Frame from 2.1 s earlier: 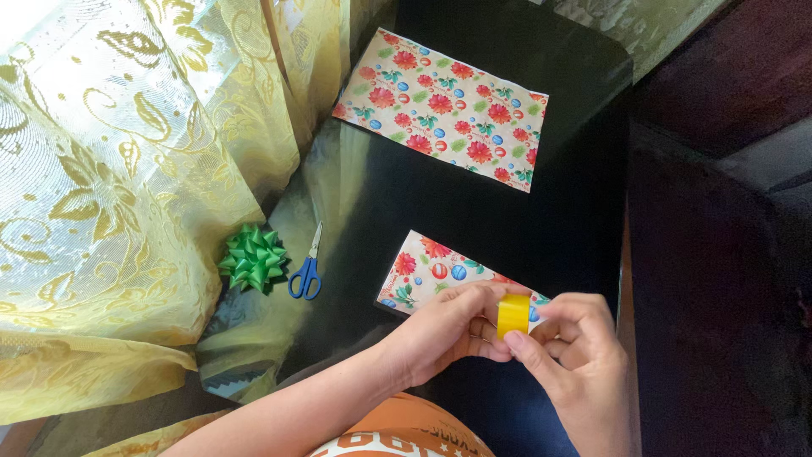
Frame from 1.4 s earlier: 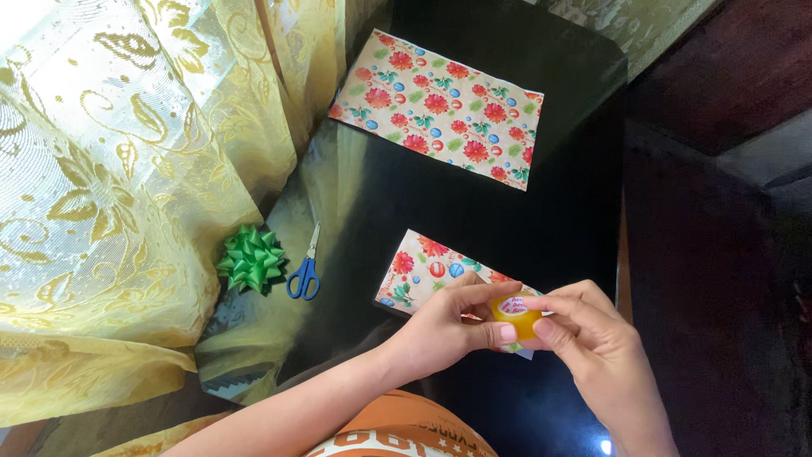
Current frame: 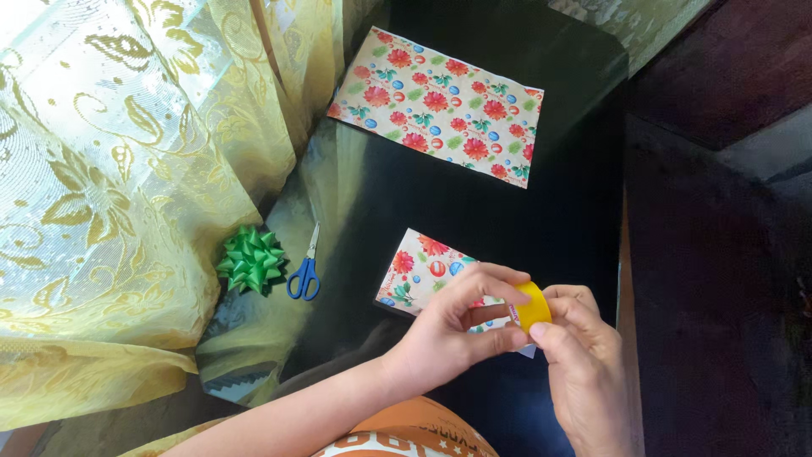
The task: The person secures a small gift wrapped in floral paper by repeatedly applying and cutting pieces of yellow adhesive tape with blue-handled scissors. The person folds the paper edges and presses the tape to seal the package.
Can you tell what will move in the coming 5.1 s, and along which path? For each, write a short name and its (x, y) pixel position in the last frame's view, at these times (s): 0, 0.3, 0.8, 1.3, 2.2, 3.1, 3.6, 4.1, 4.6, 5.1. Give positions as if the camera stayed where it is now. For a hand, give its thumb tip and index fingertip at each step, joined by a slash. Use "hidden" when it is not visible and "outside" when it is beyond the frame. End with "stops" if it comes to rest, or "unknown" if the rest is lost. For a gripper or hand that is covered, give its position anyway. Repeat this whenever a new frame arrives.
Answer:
yellow tape roll: (530, 308) (525, 307) (530, 319) (534, 313) (535, 309) (538, 310) (545, 317) (563, 317) (545, 326) (538, 318)
left hand: (524, 338)/(524, 302) (509, 322)/(519, 270) (529, 354)/(532, 302) (535, 358)/(535, 278) (515, 341)/(547, 283) (534, 353)/(536, 270) (537, 339)/(564, 297) (562, 360)/(578, 291) (545, 366)/(554, 305) (539, 353)/(538, 278)
right hand: (538, 325)/(523, 315) (535, 329)/(522, 318) (541, 326)/(527, 324) (544, 337)/(536, 324) (549, 326)/(526, 308) (545, 336)/(531, 321) (548, 338)/(533, 325) (570, 343)/(542, 308) (560, 346)/(528, 324) (567, 332)/(531, 317)

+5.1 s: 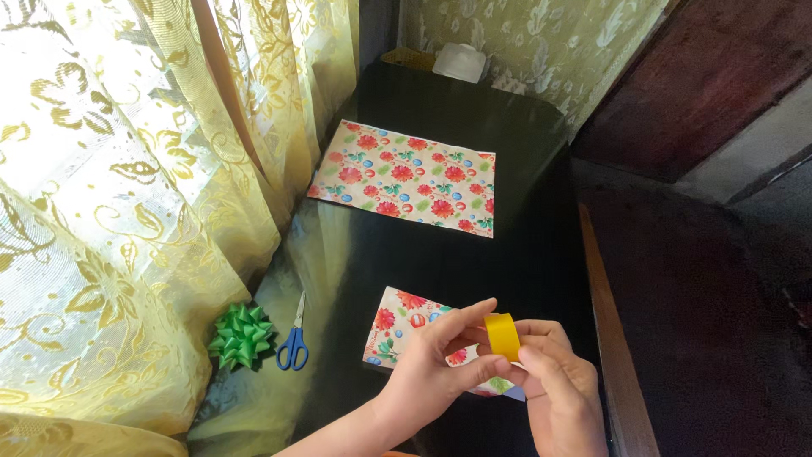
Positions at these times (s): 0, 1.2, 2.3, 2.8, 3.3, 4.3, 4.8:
left hand: (502, 365)/(494, 301) (503, 373)/(495, 318) (502, 375)/(490, 324) (497, 371)/(493, 322) (493, 372)/(492, 322) (491, 369)/(486, 316) (489, 370)/(482, 320)
right hand: (532, 346)/(502, 338) (517, 347)/(496, 343) (518, 354)/(493, 345) (511, 350)/(491, 334) (510, 355)/(486, 332) (518, 342)/(491, 334) (512, 351)/(488, 331)

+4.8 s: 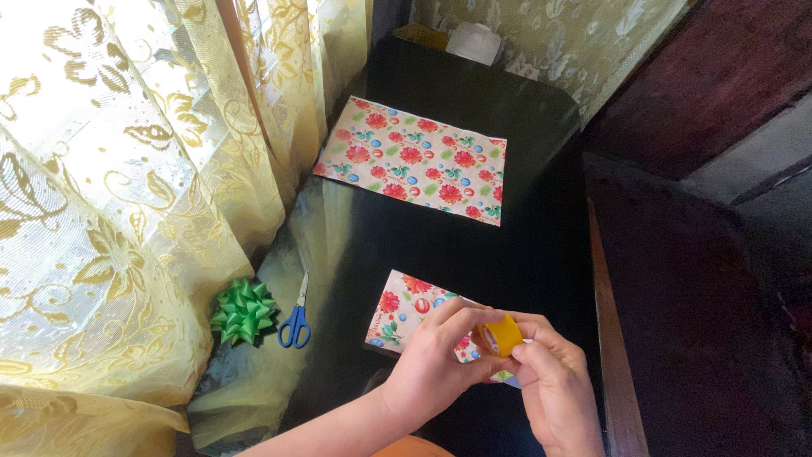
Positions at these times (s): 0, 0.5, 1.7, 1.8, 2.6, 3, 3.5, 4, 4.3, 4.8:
yellow tape roll: (501, 335) (499, 329) (493, 300) (491, 287) (506, 269) (506, 267) (503, 268) (501, 277) (505, 282) (505, 298)
left hand: (501, 365)/(496, 315) (509, 362)/(509, 297) (502, 325)/(498, 291) (502, 311)/(498, 278) (516, 295)/(515, 261) (510, 294)/(516, 261) (513, 294)/(511, 261) (504, 293)/(509, 260) (504, 286)/(514, 259) (505, 290)/(516, 277)
right hand: (522, 346)/(498, 324) (523, 339)/(503, 316) (520, 310)/(513, 286) (516, 298)/(510, 278) (526, 278)/(526, 270) (524, 277)/(527, 276) (522, 272)/(518, 271) (531, 274)/(522, 274) (531, 287)/(522, 268) (525, 291)/(525, 286)

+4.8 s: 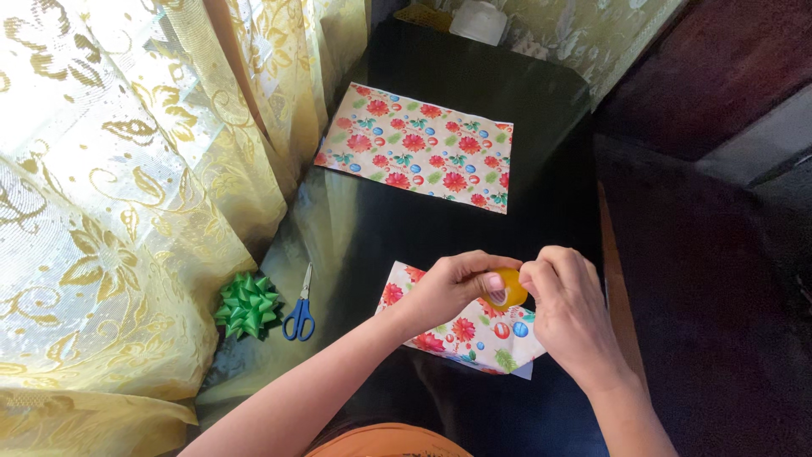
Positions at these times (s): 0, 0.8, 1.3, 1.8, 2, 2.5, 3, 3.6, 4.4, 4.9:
yellow tape roll: (505, 288) (496, 296) (498, 295) (495, 302) stops
left hand: (505, 281)/(517, 267) (499, 288)/(516, 276) (497, 277)/(513, 277) (503, 284)/(514, 284) (505, 285)/(514, 288) (510, 323)/(522, 282) (507, 317)/(511, 284) (505, 327)/(511, 269) (510, 336)/(523, 288) (506, 317)/(519, 282)
right hand: (526, 281)/(526, 276) (516, 294)/(526, 295) (525, 288)/(516, 276) (517, 300)/(522, 298) (519, 304)/(530, 305) (524, 296)/(533, 297) (525, 296)/(520, 299) (518, 298)/(508, 297) (524, 289)/(522, 299) (537, 282)/(533, 287)

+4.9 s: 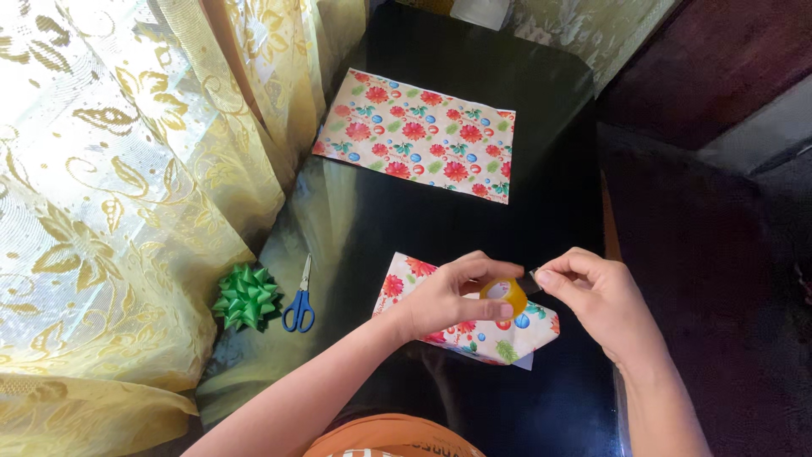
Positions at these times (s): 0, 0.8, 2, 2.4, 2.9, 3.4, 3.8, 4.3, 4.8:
yellow tape roll: (504, 298) (490, 304) (301, 307) (307, 299) (317, 279) (418, 243) (464, 253) (474, 258) (492, 270)
blue-handled scissors: (301, 301) (301, 301) (305, 268) (320, 267) (318, 250) (464, 255) (546, 269) (563, 283) (579, 236)
left hand: (510, 310)/(522, 275) (491, 314)/(515, 285) (307, 313)/(309, 279) (313, 305)/(318, 270) (320, 287)/(322, 251) (421, 243)/(422, 215) (467, 249)/(477, 225) (477, 261)/(495, 229) (491, 280)/(511, 242)
right hand: (541, 275)/(536, 280) (534, 277)/(529, 277) (321, 303)/(323, 297) (320, 302)/(328, 289) (319, 299)/(320, 286) (467, 256)/(472, 241) (543, 274)/(528, 265) (559, 306)/(540, 284) (554, 272)/(556, 241)

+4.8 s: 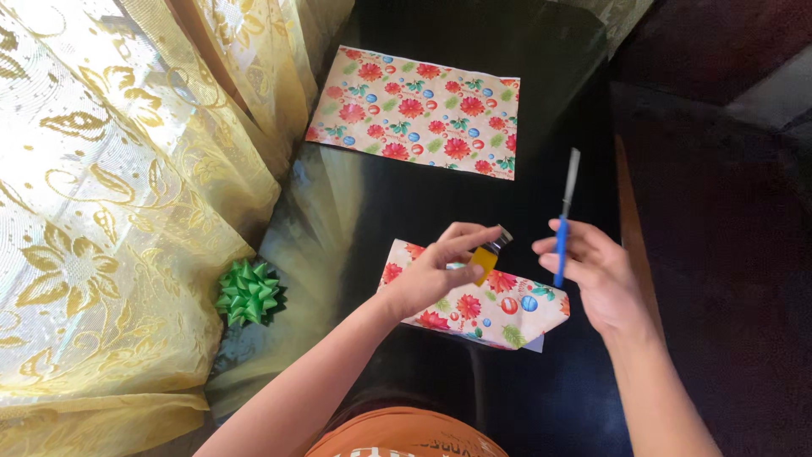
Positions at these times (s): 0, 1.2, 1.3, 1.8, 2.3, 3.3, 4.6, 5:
yellow tape roll: (481, 264) (489, 293) (489, 294) (482, 285) (468, 266) (474, 275) stops
blue-handled scissors: (563, 227) (519, 233) (518, 232) (542, 222) (562, 282) (547, 282) stops
left hand: (479, 274)/(499, 232) (487, 306)/(515, 267) (488, 308)/(518, 266) (479, 298)/(506, 252) (468, 274)/(486, 225) (471, 285)/(494, 236) (469, 289)/(497, 238) (470, 294)/(495, 234)
right hand: (548, 261)/(551, 228) (524, 260)/(521, 235) (523, 261)/(520, 234) (543, 252)/(541, 225) (599, 313)/(570, 287) (571, 304)/(554, 287) (573, 306)/(558, 283) (572, 313)/(556, 290)

